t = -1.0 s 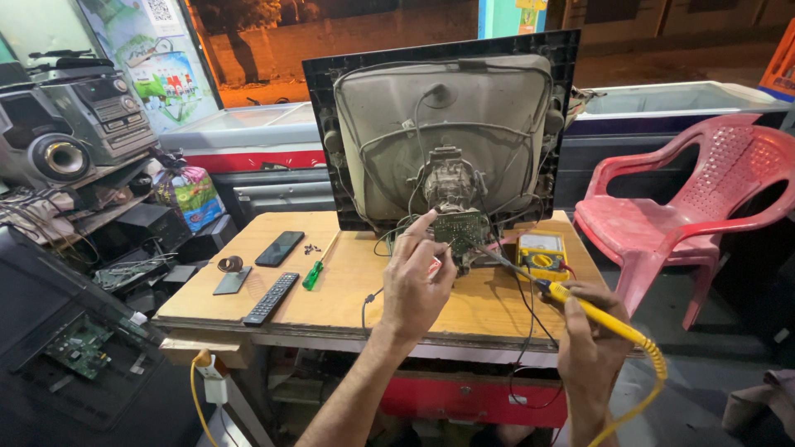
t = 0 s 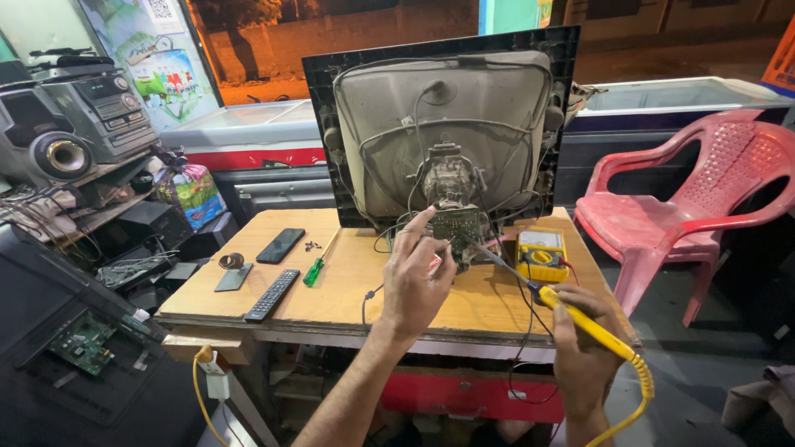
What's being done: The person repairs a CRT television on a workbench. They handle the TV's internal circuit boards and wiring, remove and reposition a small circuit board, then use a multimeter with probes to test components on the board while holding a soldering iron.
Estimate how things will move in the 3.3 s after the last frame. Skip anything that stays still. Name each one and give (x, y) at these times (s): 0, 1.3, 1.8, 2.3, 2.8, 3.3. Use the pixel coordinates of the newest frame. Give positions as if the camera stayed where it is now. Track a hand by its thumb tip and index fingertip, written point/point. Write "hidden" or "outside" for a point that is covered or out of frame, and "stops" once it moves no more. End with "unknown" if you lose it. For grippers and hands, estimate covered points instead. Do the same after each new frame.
right hand: (560, 308)/(564, 298) (562, 301)/(568, 291) (558, 298)/(566, 286) (553, 297)/(558, 284) stops

